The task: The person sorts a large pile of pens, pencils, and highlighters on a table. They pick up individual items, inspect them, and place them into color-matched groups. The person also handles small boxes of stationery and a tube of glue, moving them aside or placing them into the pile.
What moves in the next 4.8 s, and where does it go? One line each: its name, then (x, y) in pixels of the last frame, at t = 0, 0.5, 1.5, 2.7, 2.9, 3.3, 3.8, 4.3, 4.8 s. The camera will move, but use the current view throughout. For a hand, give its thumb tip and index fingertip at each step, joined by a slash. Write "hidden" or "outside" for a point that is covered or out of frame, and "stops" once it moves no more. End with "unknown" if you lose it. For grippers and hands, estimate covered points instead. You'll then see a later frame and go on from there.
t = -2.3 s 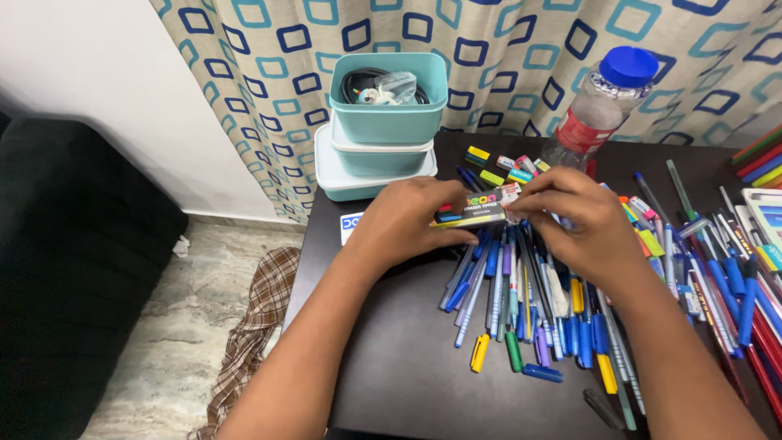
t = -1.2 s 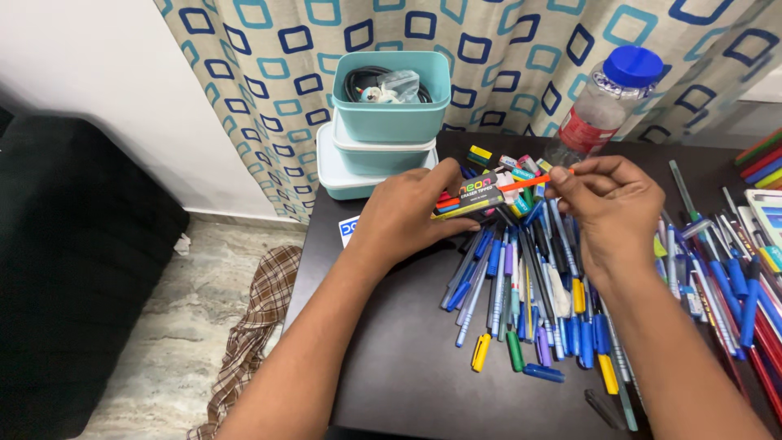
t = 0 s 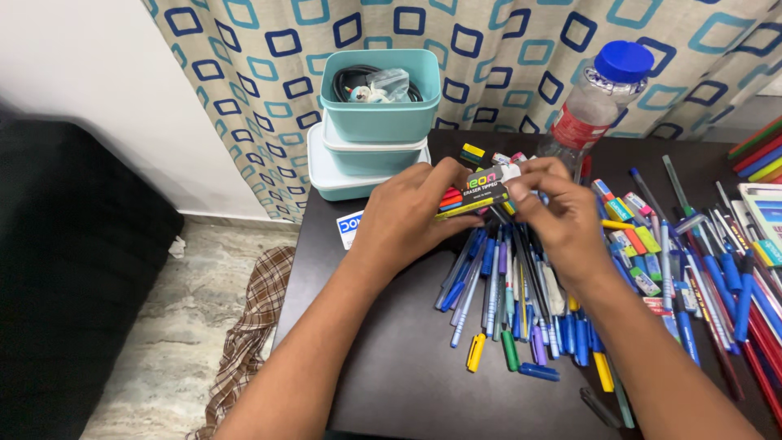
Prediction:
DOMS neon pencil box: (450, 202) (454, 204) (464, 200) (461, 201) (465, 205) (469, 205) (474, 206) (442, 220) (456, 195)
left hand: (480, 223)/(457, 183) (484, 225)/(470, 178) (486, 213)/(494, 150) (491, 209)/(488, 166) (500, 209)/(495, 154) (499, 212)/(498, 164) (498, 211)/(501, 170) (450, 163)/(420, 138) (416, 149)/(373, 150)
right hand: (514, 190)/(504, 192) (503, 204)/(501, 187) (500, 204)/(521, 185) (511, 206)/(529, 171) (525, 190)/(515, 180) (524, 189)/(518, 179) (517, 200)/(512, 192) (482, 244)/(466, 196) (479, 244)/(469, 199)

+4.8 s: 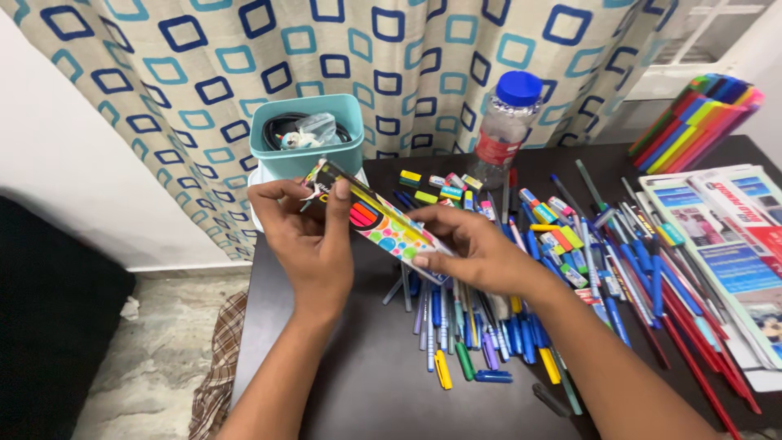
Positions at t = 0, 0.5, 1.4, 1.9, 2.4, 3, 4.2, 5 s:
DOMS neon pencil box: (381, 224) (455, 216) (746, 262) stops
red and white Nataraj pencil box: (745, 220) (745, 220) (761, 230) (759, 223) (756, 218) (706, 230) (470, 237) (474, 243)
left hand: (341, 186)/(302, 192) (361, 197)/(334, 186) (401, 216)/(389, 194) (407, 222)/(396, 199) (406, 219)/(396, 200) (425, 237)/(417, 212) (412, 243)/(418, 207) (411, 245)/(422, 210)
right hand: (419, 262)/(405, 221) (483, 262)/(472, 190) (755, 258)/(778, 246) (754, 252)/(780, 220) (759, 247)/outside (730, 266)/(751, 224) (557, 250)/(557, 235) (547, 275)/(540, 229)

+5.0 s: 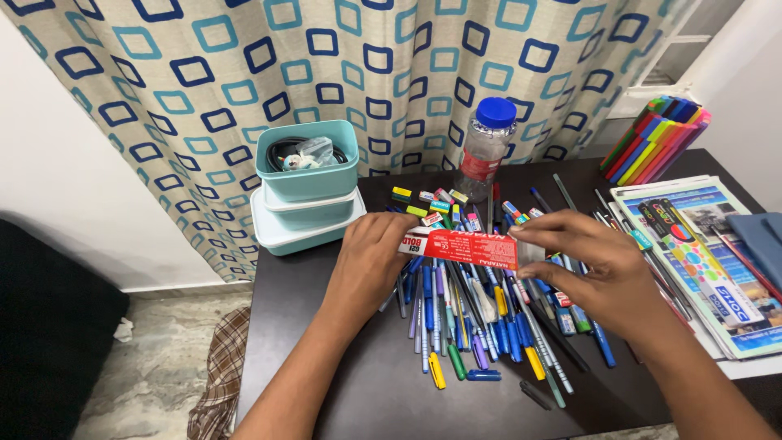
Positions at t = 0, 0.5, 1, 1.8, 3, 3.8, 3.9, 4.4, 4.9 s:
red and white Nataraj pencil box: (458, 246) (456, 252) (450, 247) (416, 229) (401, 242) (401, 246) (400, 249) (412, 262) (441, 261)
red pencil with dark tip: (747, 262) (747, 262) (747, 262) (747, 262) (747, 262) (749, 263) (747, 243) (516, 290) (501, 262)
left hand: (406, 253)/(414, 221) (408, 254)/(418, 223) (438, 260)/(431, 231) (414, 259)/(398, 227) (418, 245)/(406, 202) (417, 248)/(400, 213) (417, 250)/(396, 222) (415, 248)/(401, 247) (433, 261)/(451, 225)
right hand: (526, 276)/(518, 235) (515, 294)/(508, 251) (502, 257)/(505, 236) (458, 232)/(466, 189) (574, 240)/(573, 218) (744, 260)/(748, 259) (742, 240)/(751, 241) (555, 289)/(545, 262) (517, 266)/(508, 240)

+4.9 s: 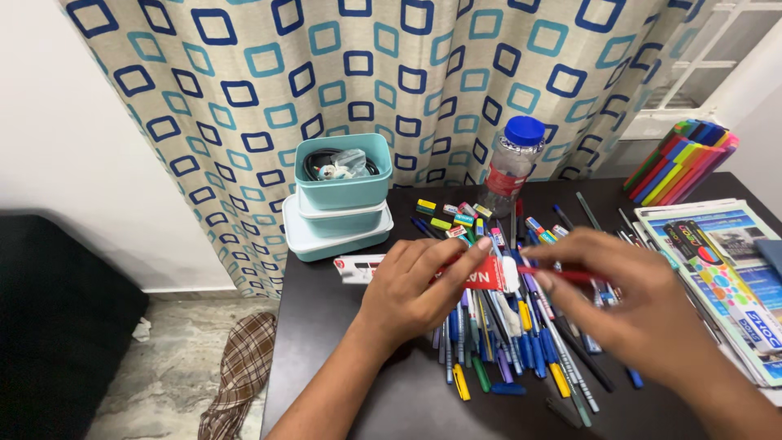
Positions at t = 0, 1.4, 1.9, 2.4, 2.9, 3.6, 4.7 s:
red and white Nataraj pencil box: (470, 275) (432, 249) (433, 248) (435, 253) (420, 261) (448, 265) (450, 258)
left hand: (461, 275)/(484, 241) (427, 257)/(433, 223) (430, 260)/(438, 226) (432, 263)/(442, 225) (431, 250)/(422, 229) (453, 267)/(458, 234) (447, 268)/(460, 231)
right hand: (545, 284)/(537, 257) (459, 245)/(458, 232) (447, 266)/(442, 250) (451, 274)/(437, 253) (490, 239)/(481, 215) (628, 201)/(621, 180) (678, 334)/(692, 333)

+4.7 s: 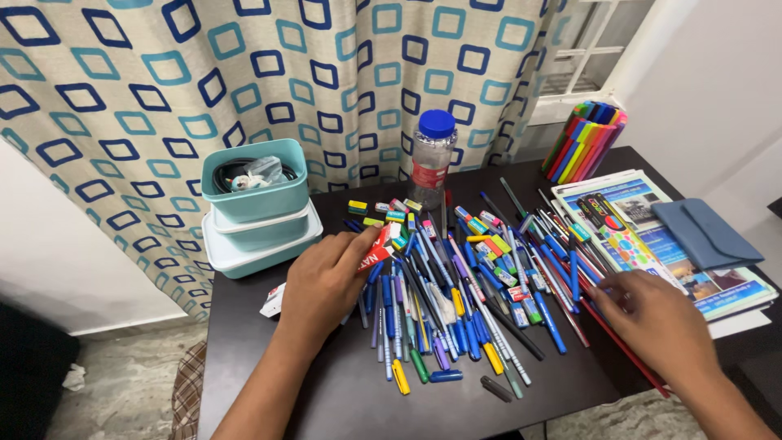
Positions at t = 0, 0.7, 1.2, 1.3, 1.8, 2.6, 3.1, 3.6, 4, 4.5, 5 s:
red and white Nataraj pencil box: (370, 254) (373, 256) (375, 253) (375, 253) (374, 253) (375, 254) (375, 255) (376, 257) (373, 257) (366, 262) (358, 267)
blue pen: (574, 274) (574, 274) (574, 274) (574, 274) (573, 258) (610, 239) (601, 244) stops
left hand: (370, 265)/(375, 227) (370, 266)/(377, 227) (373, 265)/(378, 227) (371, 266)/(378, 226) (370, 265)/(379, 225) (372, 266)/(378, 226) (372, 267)/(379, 227) (373, 270)/(380, 228) (373, 269)/(378, 227) (370, 272)/(370, 231) (380, 268)/(360, 245)
right hand: (591, 294)/(604, 292) (622, 341)/(636, 335) (623, 280)/(633, 276) (605, 269)/(616, 265) (569, 276)/(585, 274) (554, 286)/(577, 287) (590, 253)/(606, 256) (565, 284)/(584, 289) (563, 306)/(581, 307) (588, 294)/(601, 294) (539, 269)/(541, 261)

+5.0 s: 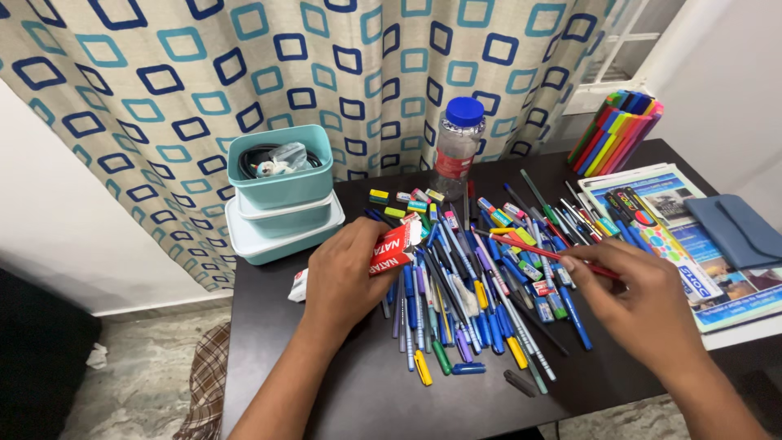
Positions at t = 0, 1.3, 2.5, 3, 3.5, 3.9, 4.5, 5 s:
red and white Nataraj pencil box: (381, 257) (467, 275) (698, 235) (698, 235) (698, 235) (698, 235) (698, 235) hidden
red pencil with dark tip: (556, 255) hidden (630, 245) (534, 240) (284, 287) (280, 299) (282, 318) (282, 318)
red pencil with dark tip: hidden hidden hidden hidden (598, 267) (600, 268) (333, 273) (304, 310)
left hand: (404, 259)/(385, 234) (444, 283)/(461, 238) (466, 290)/(479, 248) (498, 263)/(501, 236) (302, 318)/(291, 280) (288, 335)/(283, 314) (266, 322)/(263, 304) (292, 333)/(279, 308)
right hand: (568, 266)/(570, 257) (514, 285)/(500, 285) (620, 252)/(601, 238) (552, 261)/(543, 230) (606, 290)/(622, 290) (605, 278)/(620, 281) (348, 272)/(339, 267) (290, 285)/(309, 297)

